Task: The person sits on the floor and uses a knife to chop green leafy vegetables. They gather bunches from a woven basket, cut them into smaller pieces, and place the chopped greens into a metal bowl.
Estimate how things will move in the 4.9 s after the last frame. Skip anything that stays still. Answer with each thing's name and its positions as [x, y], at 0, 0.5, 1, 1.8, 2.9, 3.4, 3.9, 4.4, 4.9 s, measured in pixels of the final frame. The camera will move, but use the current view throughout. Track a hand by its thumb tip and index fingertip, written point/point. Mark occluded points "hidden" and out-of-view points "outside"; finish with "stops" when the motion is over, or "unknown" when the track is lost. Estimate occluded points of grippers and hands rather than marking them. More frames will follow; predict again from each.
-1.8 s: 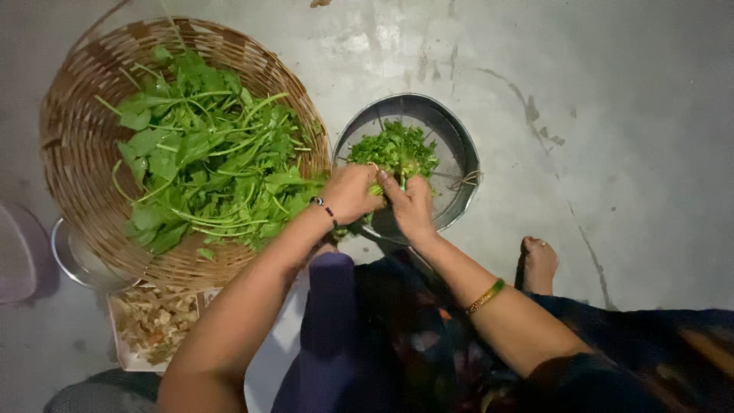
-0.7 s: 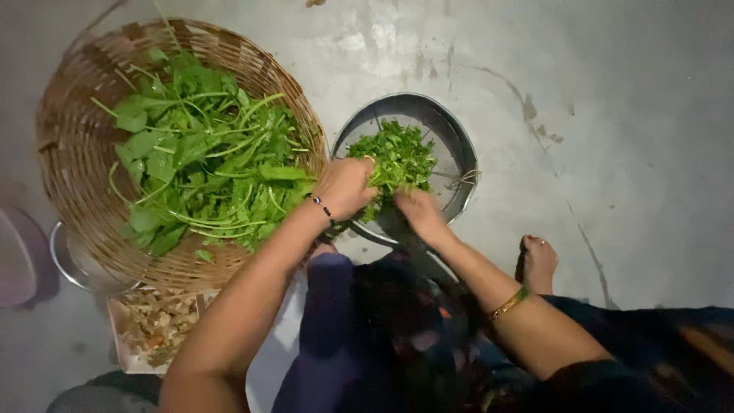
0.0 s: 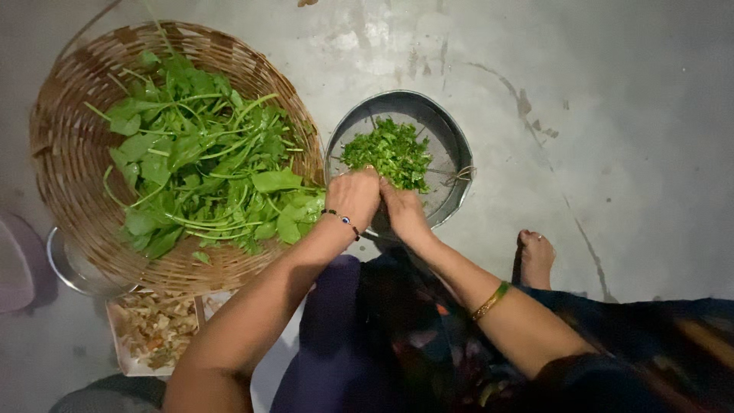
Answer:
small knife with teal handle: [382, 181] [379, 172] [377, 179] [383, 164] [385, 170] [383, 179] [382, 171] [379, 178] [382, 158]
left hand: [372, 183]/[366, 187] [368, 191]/[366, 178] [368, 178]/[360, 167] [371, 201]/[362, 184] [374, 193]/[358, 179] [369, 179]/[366, 178] [372, 189]/[365, 178] [371, 179]/[364, 177] [384, 207]/[387, 160]
right hand: [385, 183]/[388, 207] [376, 184]/[384, 201] [385, 180]/[373, 206] [382, 169]/[386, 188] [388, 190]/[392, 191] [387, 176]/[382, 207] [378, 185]/[390, 200] [380, 179]/[388, 205] [375, 174]/[375, 159]

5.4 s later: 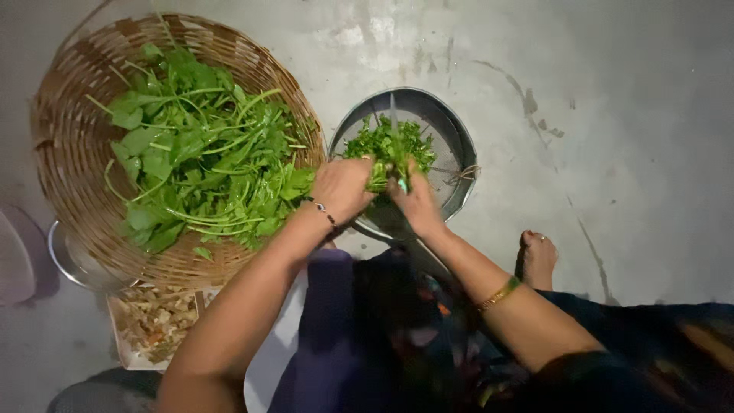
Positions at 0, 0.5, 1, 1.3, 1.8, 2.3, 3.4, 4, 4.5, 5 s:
small knife with teal handle: [399, 163] [385, 174] [386, 168] [380, 159] [382, 178] [389, 162] [391, 175] [390, 166] [388, 181] [399, 178]
bunch of leafy greens: [346, 181] [347, 184] [349, 185] [358, 198] [347, 192] [363, 202] [352, 195] [358, 183] [361, 194] [361, 194]
left hand: [374, 188]/[367, 177] [378, 187]/[374, 179] [376, 194]/[364, 175] [382, 198]/[371, 182] [364, 186]/[363, 182] [387, 208]/[376, 135] [379, 186]/[375, 184] [377, 190]/[374, 175] [379, 189]/[373, 183] [376, 193]/[375, 161]
right hand: [390, 180]/[390, 169] [390, 175]/[393, 201] [390, 182]/[401, 198] [386, 182]/[393, 190] [388, 179]/[398, 213] [387, 175]/[383, 185] [395, 177]/[400, 202] [395, 192]/[399, 194] [392, 184]/[391, 204] [401, 186]/[402, 192]

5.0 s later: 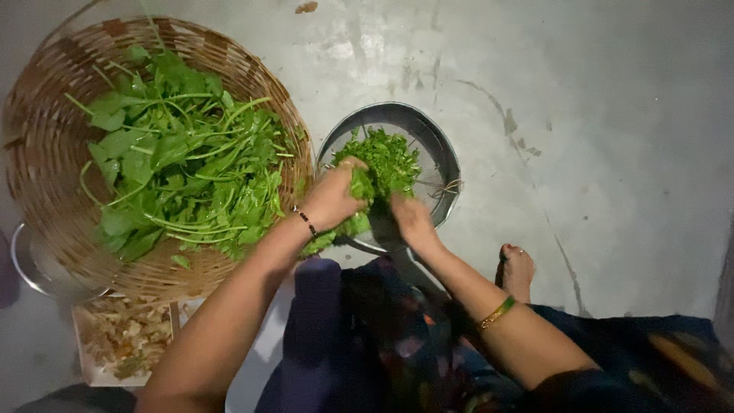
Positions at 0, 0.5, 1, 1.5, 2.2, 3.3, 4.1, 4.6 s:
small knife with teal handle: [387, 189] [368, 183] [375, 193] [378, 188] [374, 191] [384, 180] [381, 182] [380, 191]
bunch of leafy greens: [349, 204] [354, 212] [344, 206] [348, 198] [353, 203] [361, 197] [364, 200] [356, 203]
left hand: [364, 204]/[363, 172] [378, 208]/[357, 184] [369, 200]/[363, 197] [368, 213]/[358, 200] [370, 196]/[364, 196] [380, 209]/[369, 193] [376, 204]/[367, 194] [371, 199]/[364, 199]
right hand: [388, 197]/[388, 203] [376, 193]/[387, 217] [380, 194]/[384, 215] [386, 203]/[389, 206] [374, 194]/[383, 218] [389, 199]/[391, 201] [391, 204]/[395, 205] [385, 198]/[388, 215]

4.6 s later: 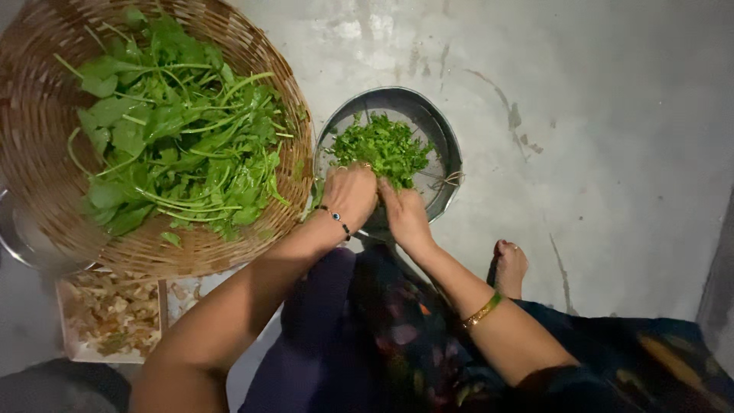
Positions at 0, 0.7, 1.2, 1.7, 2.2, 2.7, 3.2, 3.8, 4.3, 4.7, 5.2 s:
small knife with teal handle: [381, 179] [382, 178] [402, 184] [389, 183] [385, 164] [394, 185] [379, 161] [392, 181] [395, 177] [382, 165] [385, 187]
bunch of leafy greens: [356, 189] [362, 207] [364, 200] [367, 193] [367, 187] [362, 185] [367, 190] [368, 185] [364, 185] [367, 185] [361, 188]
left hand: [371, 187]/[364, 186] [382, 200]/[372, 193] [376, 200]/[374, 167] [385, 205]/[376, 181] [379, 199]/[367, 189] [374, 195]/[363, 177] [376, 197]/[370, 179] [374, 199]/[376, 159] [376, 201]/[365, 186] [378, 198]/[372, 190] [371, 190]/[363, 183]
right hand: [385, 186]/[387, 204] [384, 182]/[393, 209] [410, 176]/[409, 207] [387, 176]/[385, 186] [389, 182]/[391, 193] [400, 180]/[403, 210] [382, 183]/[394, 203] [397, 176]/[386, 192] [390, 177]/[389, 184] [386, 183]/[396, 204] [392, 183]/[400, 214]

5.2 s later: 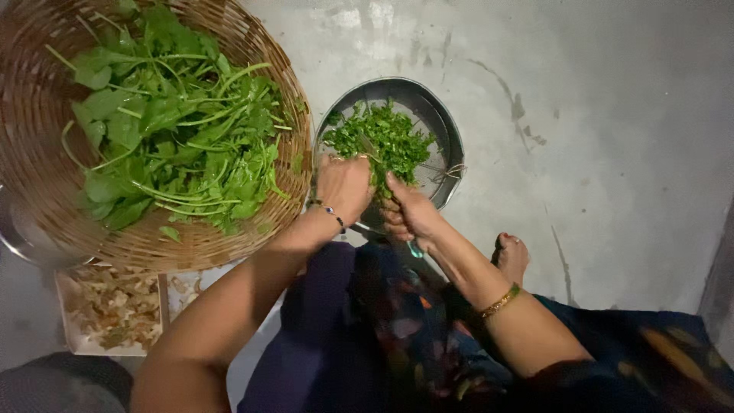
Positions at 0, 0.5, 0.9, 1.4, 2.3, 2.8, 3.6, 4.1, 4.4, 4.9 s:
small knife with teal handle: [385, 180] [377, 154] [391, 176] [389, 178] [391, 183] [384, 176] [374, 160] [384, 181] [388, 161] [390, 179]
bunch of leafy greens: [360, 181] [367, 184] [367, 181] [366, 184] [360, 172] [366, 184] [360, 200] [356, 180] [368, 183] [367, 180]
left hand: [371, 183]/[363, 176] [375, 189]/[373, 178] [371, 192]/[364, 177] [380, 196]/[370, 176] [372, 184]/[361, 170] [376, 188]/[370, 179] [382, 195]/[372, 173] [363, 181]/[355, 179] [378, 183]/[365, 180] [376, 184]/[363, 179]
right hand: [392, 176]/[400, 208] [388, 177]/[396, 200] [398, 168]/[395, 199] [382, 170]/[381, 184] [395, 177]/[397, 206] [384, 174]/[391, 197] [382, 173]/[395, 197] [387, 173]/[402, 207] [396, 175]/[400, 189] [396, 172]/[390, 195]

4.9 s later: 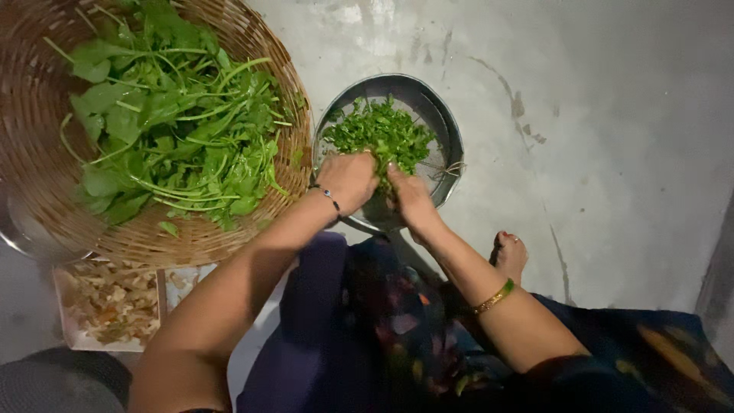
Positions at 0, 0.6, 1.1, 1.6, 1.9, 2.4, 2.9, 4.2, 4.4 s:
small knife with teal handle: [389, 176] [380, 167] [397, 165] [409, 171] [416, 181] [405, 169] [402, 168] [388, 152] [385, 171]
left hand: [375, 180]/[362, 176] [377, 182]/[374, 172] [373, 161]/[371, 157] [381, 160]/[374, 165] [387, 169]/[379, 166] [386, 170]/[386, 172] [380, 177]/[380, 184] [375, 164]/[369, 159] [370, 163]/[367, 160]
right hand: [395, 168]/[389, 192] [383, 169]/[392, 193] [375, 193]/[382, 181] [391, 179]/[392, 182] [394, 170]/[392, 169] [383, 179]/[382, 172] [377, 187]/[378, 171] [393, 172]/[396, 185] [392, 164]/[393, 194]

